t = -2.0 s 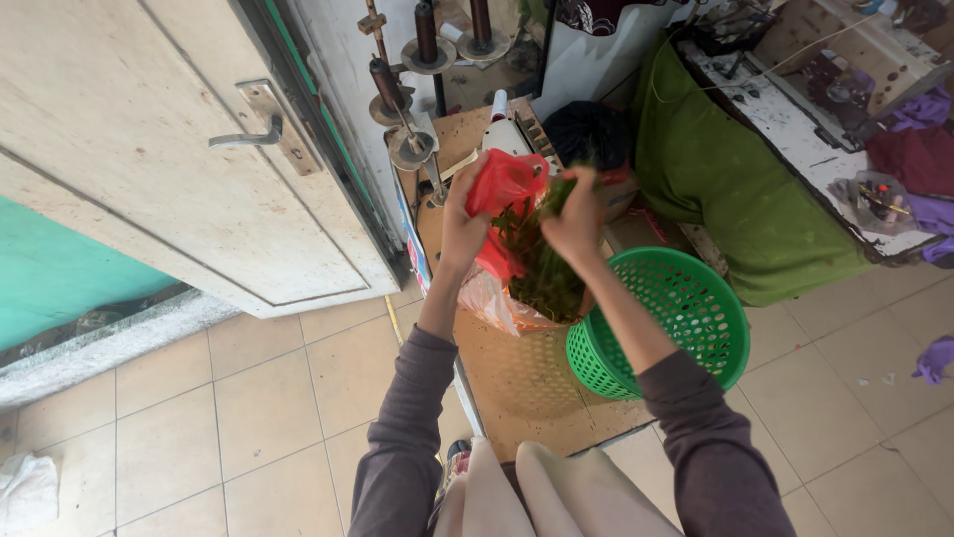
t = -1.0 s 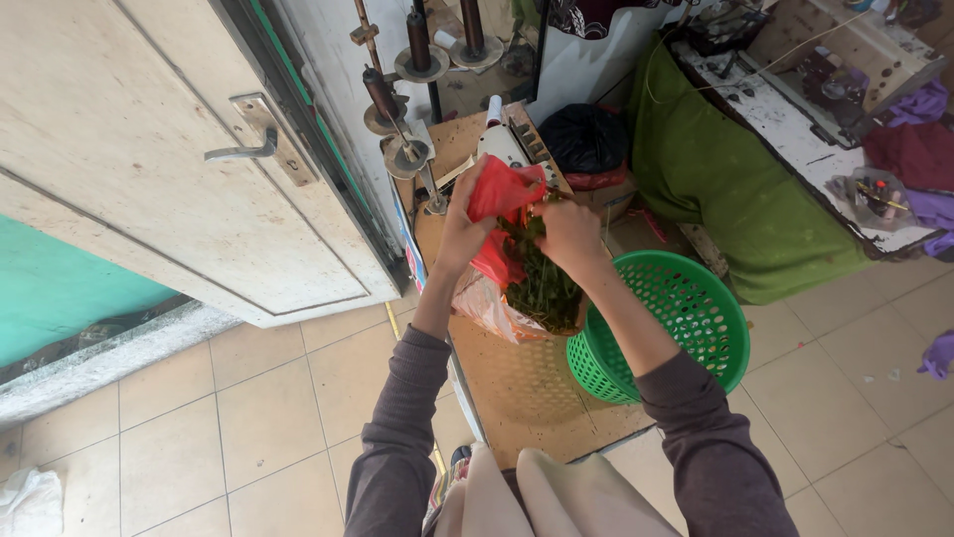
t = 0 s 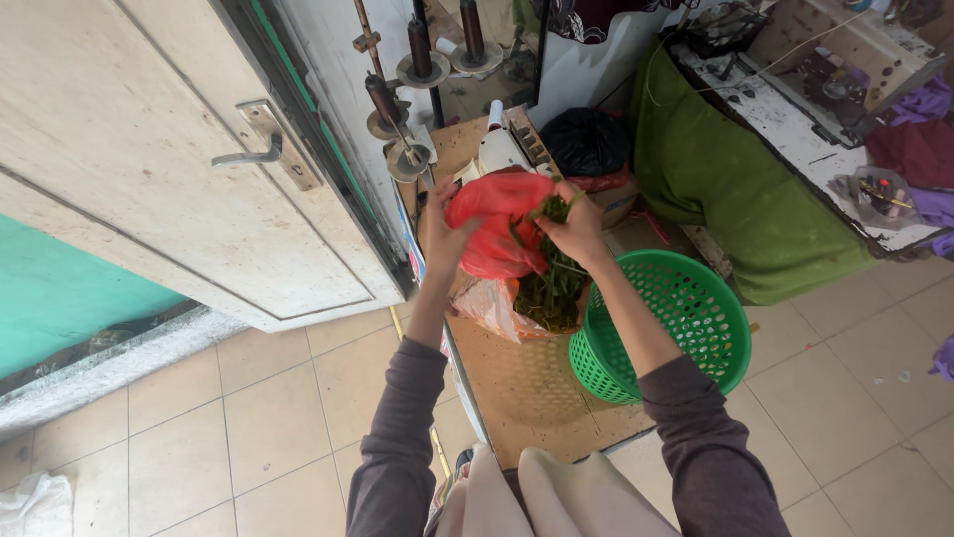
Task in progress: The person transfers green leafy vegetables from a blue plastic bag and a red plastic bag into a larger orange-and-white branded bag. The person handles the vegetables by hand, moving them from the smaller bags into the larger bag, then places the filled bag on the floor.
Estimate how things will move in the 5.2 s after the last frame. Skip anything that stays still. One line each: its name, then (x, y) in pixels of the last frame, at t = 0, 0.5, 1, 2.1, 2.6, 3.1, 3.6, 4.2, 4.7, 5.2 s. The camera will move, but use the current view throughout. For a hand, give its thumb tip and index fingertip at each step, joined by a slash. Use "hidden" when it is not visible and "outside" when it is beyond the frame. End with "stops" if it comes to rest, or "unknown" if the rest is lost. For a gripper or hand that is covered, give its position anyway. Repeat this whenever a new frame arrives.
red plastic bag: (496, 221) (497, 216) (510, 222) (505, 193) (514, 203) (520, 203) (537, 195) (537, 193) (526, 178) (511, 191)
green leafy vegetables: (552, 261) (555, 260) (560, 270) (555, 289) (555, 289) (555, 289) (555, 289) (555, 289) (554, 279) (551, 279)
left hand: (482, 216)/(451, 176) (475, 215)/(455, 178) (485, 230)/(465, 204) (484, 225)/(466, 160) (481, 226)/(470, 181) (497, 238)/(475, 166) (518, 229)/(494, 192) (532, 228)/(531, 198) (514, 228)/(519, 160) (494, 232)/(483, 161)
right hand: (535, 217)/(546, 203) (554, 216)/(569, 198) (584, 222)/(589, 209) (503, 245)/(513, 225) (520, 233)/(522, 213) (530, 223)/(527, 199) (538, 258)/(531, 222) (545, 232)/(540, 213) (550, 225)/(541, 219) (565, 247)/(556, 251)

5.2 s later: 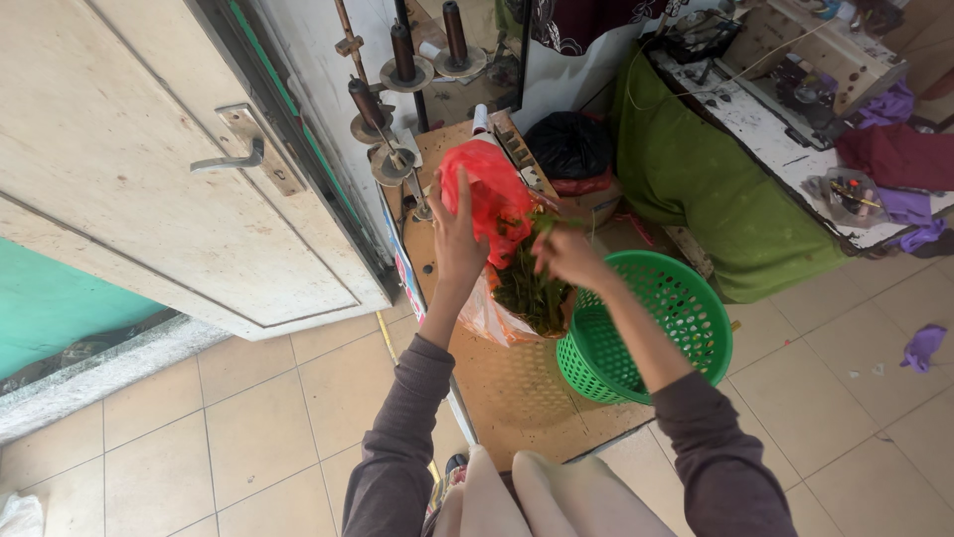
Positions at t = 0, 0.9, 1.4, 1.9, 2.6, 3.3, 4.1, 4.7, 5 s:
red plastic bag: (489, 194) (499, 199) (523, 243) (511, 255) (563, 335) stops
orange-and-white branded bag: (514, 298) (514, 298) (513, 278) (512, 284) (498, 281) (510, 275) (521, 286) (565, 335) (584, 329)
left hand: (474, 235)/(461, 165) (489, 234)/(469, 178) (520, 280)/(521, 269) (510, 288)/(510, 268) (480, 303)/(461, 310) (453, 289)/(417, 306) (429, 295)/(437, 318) (492, 306)/(490, 337) (513, 296)/(516, 319)
right hand: (544, 248)/(536, 252) (532, 239)/(537, 233) (566, 247)/(564, 237) (572, 252)/(579, 243) (530, 236)/(544, 205) (554, 182)/(563, 185) (567, 204)/(567, 218) (631, 255)/(635, 269) (667, 272)/(671, 280)

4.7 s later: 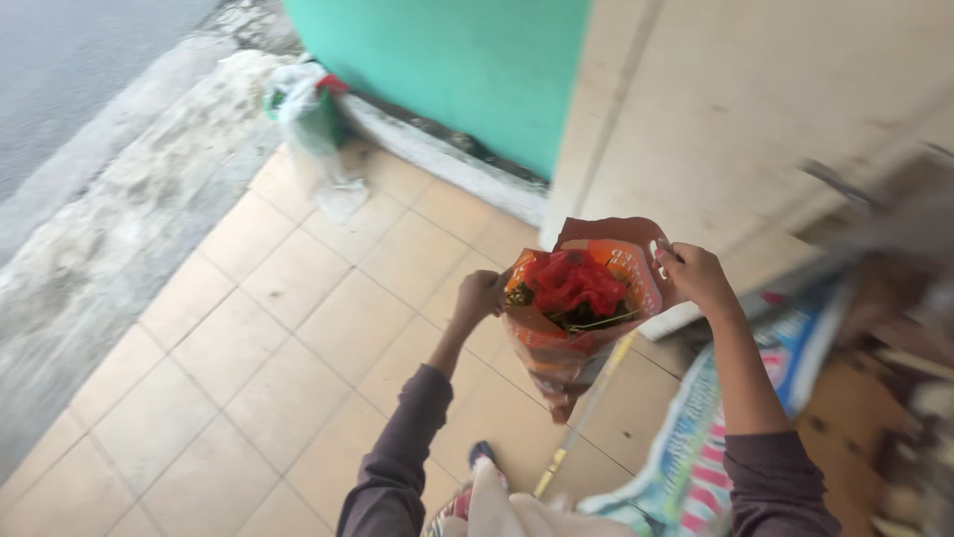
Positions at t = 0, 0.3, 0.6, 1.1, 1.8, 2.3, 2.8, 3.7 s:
orange-and-white branded bag: (574, 313) (595, 315) (588, 339) (568, 343) (548, 351) (455, 286) hidden hidden
left hand: (510, 270)/(502, 299) (533, 268)/(532, 291) (544, 288)/(537, 308) (534, 291)/(529, 306) (560, 304)/(555, 306) (542, 376)/(549, 380) (544, 403)/(583, 385) (691, 491)/(724, 468)
right hand: (657, 249)/(659, 265) (691, 277)/(693, 286) (681, 316)/(682, 324) (655, 346)/(657, 352) (591, 375)/(608, 358) (556, 412)/(559, 401) (555, 439)/(584, 440) outside

